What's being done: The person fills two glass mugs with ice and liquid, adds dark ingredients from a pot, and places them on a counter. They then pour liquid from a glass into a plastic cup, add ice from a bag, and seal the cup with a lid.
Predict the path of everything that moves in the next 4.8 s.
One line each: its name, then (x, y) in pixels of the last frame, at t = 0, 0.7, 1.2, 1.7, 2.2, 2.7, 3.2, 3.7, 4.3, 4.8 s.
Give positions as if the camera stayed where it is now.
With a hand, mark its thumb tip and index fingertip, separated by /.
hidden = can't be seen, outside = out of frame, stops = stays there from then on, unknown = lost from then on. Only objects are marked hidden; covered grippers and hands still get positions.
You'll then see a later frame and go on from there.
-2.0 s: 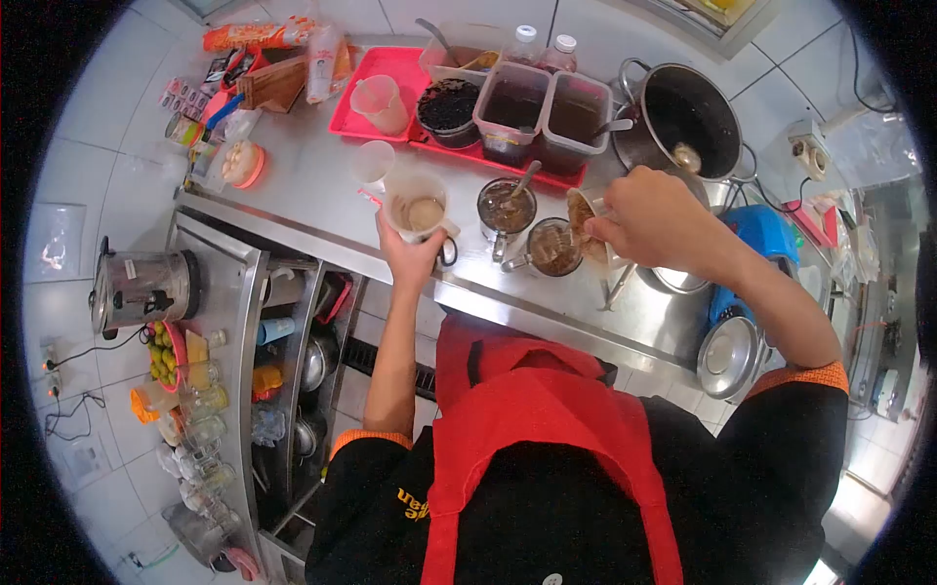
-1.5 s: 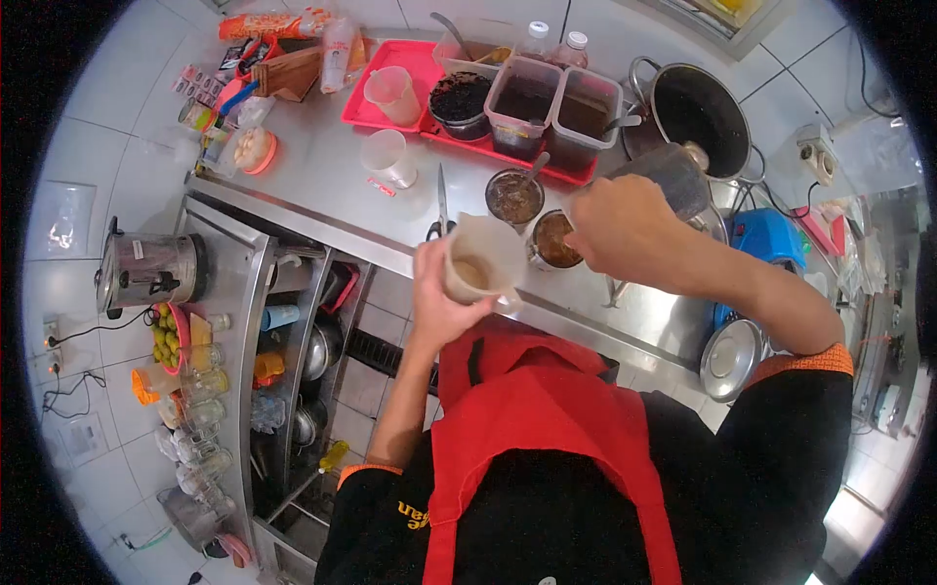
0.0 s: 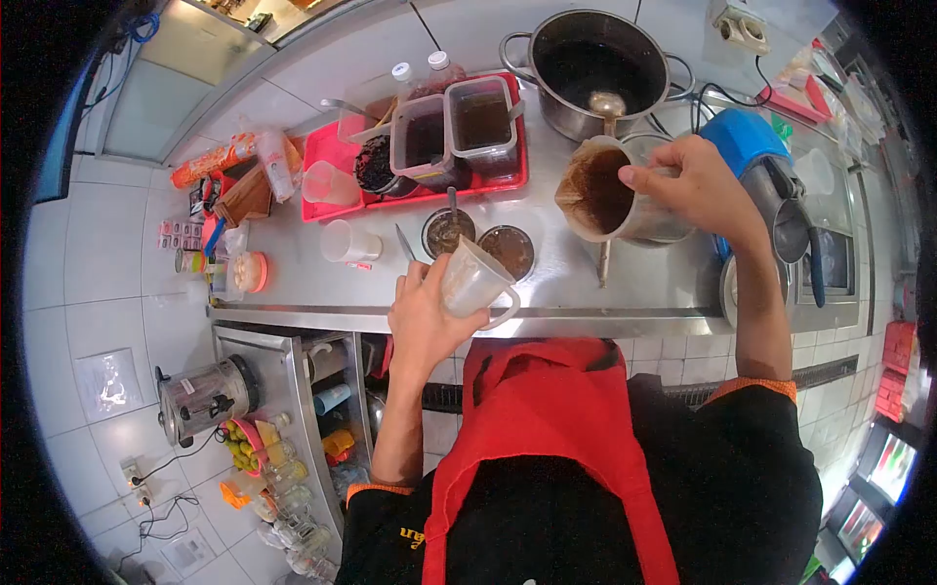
translucent plastic measuring jug: (476, 279) (424, 270) (421, 245) (388, 269) (410, 223) stops
tea-stained plastic pitcher: (621, 190) (584, 181) (608, 187) (385, 108) (298, 133) (311, 139) stops
glass mug of orange drink: hidden hidden hidden hidden outside outside outside (206, 181) (275, 279) (298, 267)
left hand: (478, 311)/(446, 254) (425, 295)/(393, 242) (413, 279)/(401, 217) (413, 286)/(372, 252) (420, 247)/(387, 222) (381, 362)/(388, 347) (388, 438)/(405, 423) (293, 421)/(286, 436) (279, 415)/(275, 426) (286, 404)/(277, 413)
right hand: (630, 169)/(663, 184) (623, 161)/(643, 183) (648, 172)/(662, 192) (446, 86)/(446, 105) (301, 126)/(315, 134) (273, 23)/outside outside (192, 199)/(188, 165) (265, 298)/(257, 257) (298, 297)/(308, 255)

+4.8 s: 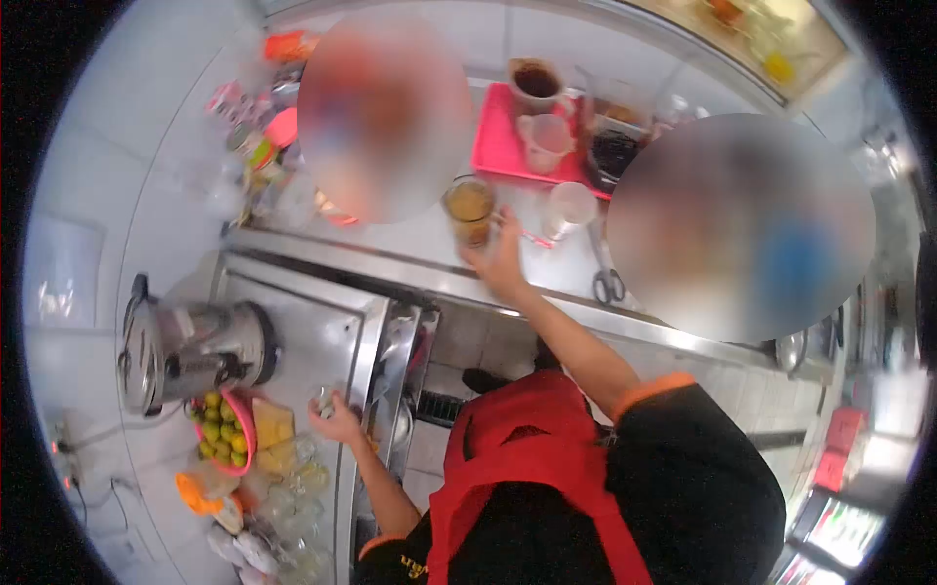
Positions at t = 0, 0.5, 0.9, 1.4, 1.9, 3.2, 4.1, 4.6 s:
small shot glass: (324, 401) (315, 393) (315, 393) (316, 391) (510, 432) (774, 374) (741, 202) (716, 182)
small metal ladle: (761, 188) (761, 188) (761, 188) (761, 188) (761, 188) (761, 188) (761, 188) (737, 166)
left hand: (332, 387)/(312, 397) (346, 399)/(319, 425) (500, 469)/(494, 480) (494, 514)/(495, 511) (507, 469)/(474, 449) (609, 372)/(610, 370) (753, 220)/(739, 187) (726, 200)/(714, 168)
right hand: (460, 247)/(502, 203) (486, 371)/(488, 332) (433, 390)/(425, 380) (317, 406)/(310, 380) (506, 450)/(511, 414) (769, 368)/(788, 363) (755, 184)/(754, 185) (730, 157)/(730, 158)

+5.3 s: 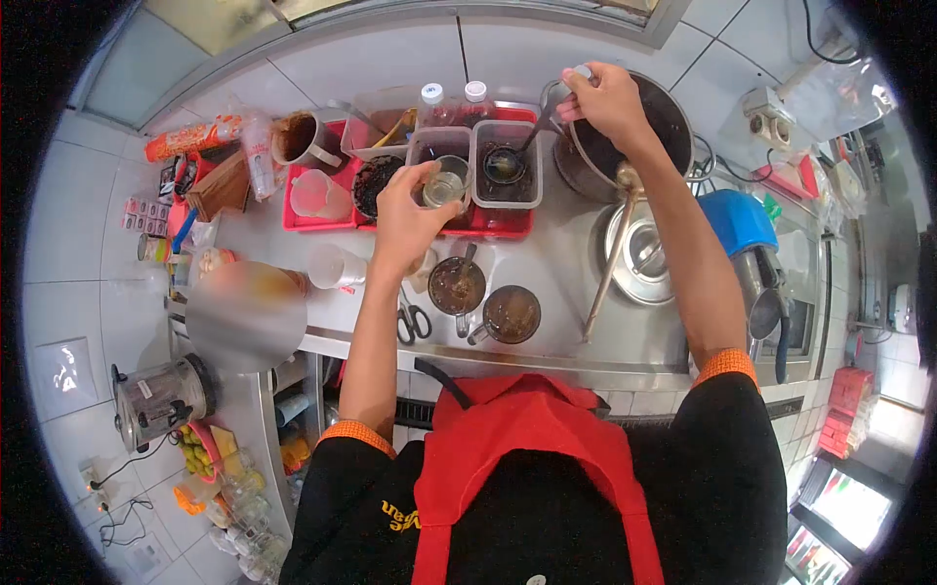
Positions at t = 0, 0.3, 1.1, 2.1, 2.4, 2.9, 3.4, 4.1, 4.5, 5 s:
small shot glass: (444, 184) (450, 182) (328, 445) (278, 406) (424, 215) (478, 170) (493, 158) (486, 153) (425, 111) outside
small metal ladle: (527, 143) (535, 132) hidden (525, 143) (529, 141) (541, 105) (521, 105) (517, 163) (544, 142) (516, 170)
left hand: (455, 201)/(435, 161) (459, 203)/(442, 161) (341, 447)/(316, 441) (294, 408)/(269, 394) (430, 245)/(397, 201) (488, 193)/(461, 156) (507, 177)/(477, 144) (502, 166)/(470, 135) (446, 121)/(415, 96) outside
right hand: (562, 68)/(568, 77) (579, 50)/(583, 64) (567, 79)/(568, 83) (568, 80)/(572, 90) (574, 58)/(575, 68) outside/(600, 18) outside/(572, 18) (562, 243)/(569, 238) (609, 172)/(609, 167) (554, 178)/(555, 179)

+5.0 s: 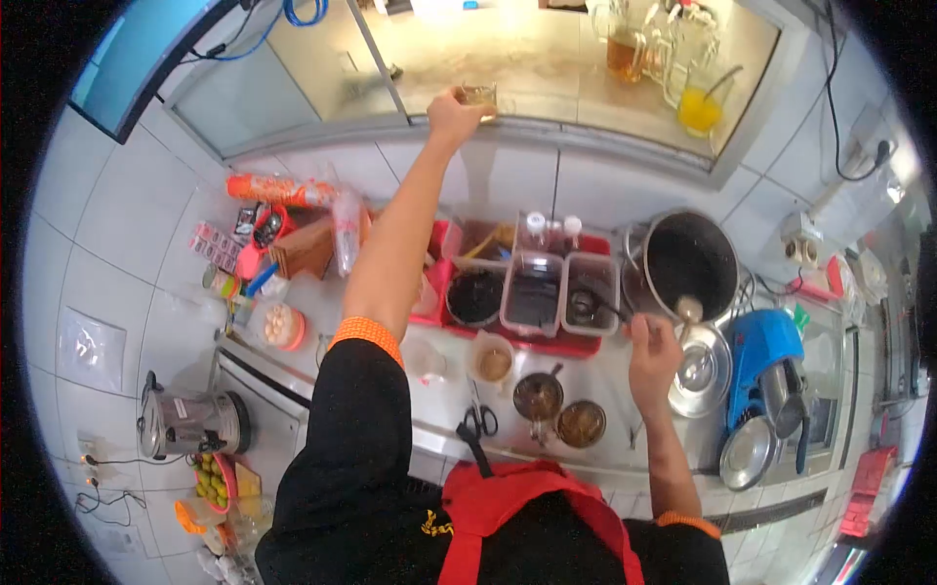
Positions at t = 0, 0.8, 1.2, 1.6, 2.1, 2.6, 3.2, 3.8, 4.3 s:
small shot glass: (477, 102) (469, 89) (464, 83) (464, 83) (464, 83) (464, 83) (464, 83) (467, 86) (455, 71)
glass mug of iced tea with spoon: (537, 398) (537, 398) (541, 399) (537, 390) (521, 415) (533, 208) (532, 47) (511, 49) (494, 42)
left hand: (495, 106)/(472, 91) (473, 168)/(432, 139) (540, 433)/(540, 428) (523, 414)/(528, 421) (486, 439)/(494, 428) (448, 214)/(485, 211) (461, 65)/(455, 60) (478, 75)/(435, 48) (465, 72)/(425, 48)
right hand: (637, 318)/(636, 317) (567, 354)/(584, 335) (552, 373)/(555, 371) (538, 370)/(543, 369) (550, 432)/(559, 371) (519, 271)/(552, 175) (532, 64)/(553, 38) (506, 63)/(524, 36) (491, 59)/(520, 23)

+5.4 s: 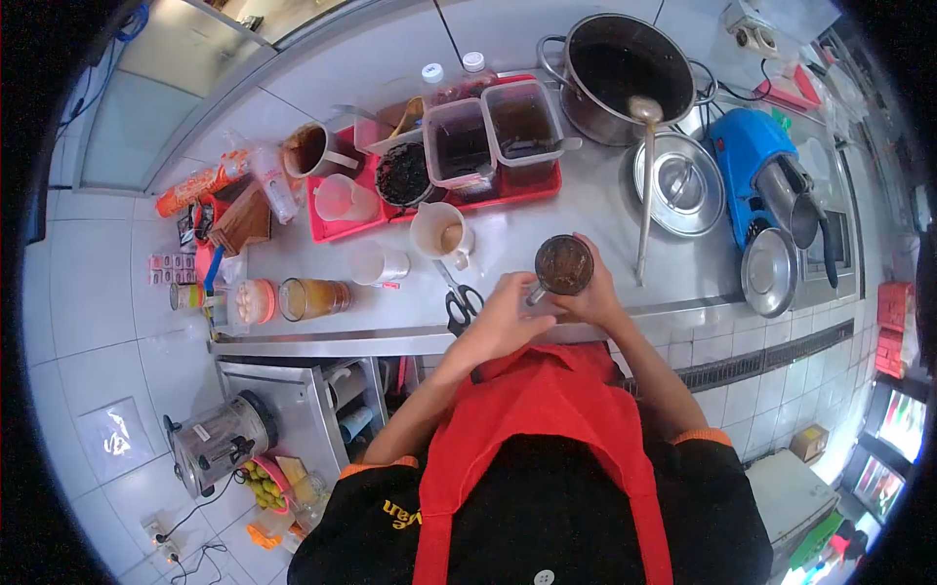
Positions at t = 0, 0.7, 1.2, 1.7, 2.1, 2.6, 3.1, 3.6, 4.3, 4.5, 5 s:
glass mug of iced tea: (564, 266) (570, 252) (522, 112) outside outside outside outside outside outside outside outside
left hand: (543, 312)/(527, 268) (391, 239)/(380, 208) unknown
right hand: (550, 294)/(574, 231) (544, 281)/(564, 224) (504, 171)/(501, 79) outside outside outside outside outside outside outside outside

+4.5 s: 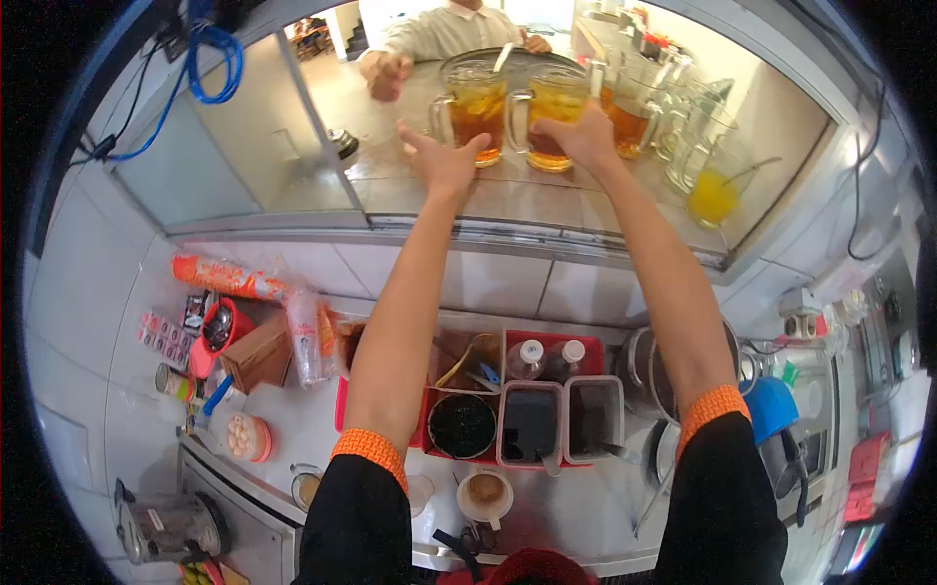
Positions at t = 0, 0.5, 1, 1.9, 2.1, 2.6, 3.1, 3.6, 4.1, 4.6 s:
translucent plastic measuring jug: (485, 496) (485, 496) (485, 496) (485, 496) (483, 493) (403, 482) (371, 385) (410, 399) (388, 413) (320, 449)
small pink wrapper strip: (399, 500) (399, 500) (399, 500) (410, 512) (393, 558) hidden hidden hidden hidden hidden
left hand: (486, 137)/(399, 119) (481, 195)/(396, 160) (333, 565)/(313, 536) (396, 504)/(394, 500) (380, 560)/(377, 556) outside outside unknown
right hand: (536, 119)/(571, 102) (561, 148)/(589, 127) (498, 514)/(494, 488) (488, 552)/(496, 538) (490, 526)/(501, 516) (436, 525)/(434, 512) (373, 394)/(381, 395) (387, 397)/(396, 393) (362, 405)/(367, 395) (283, 418)/(295, 411)

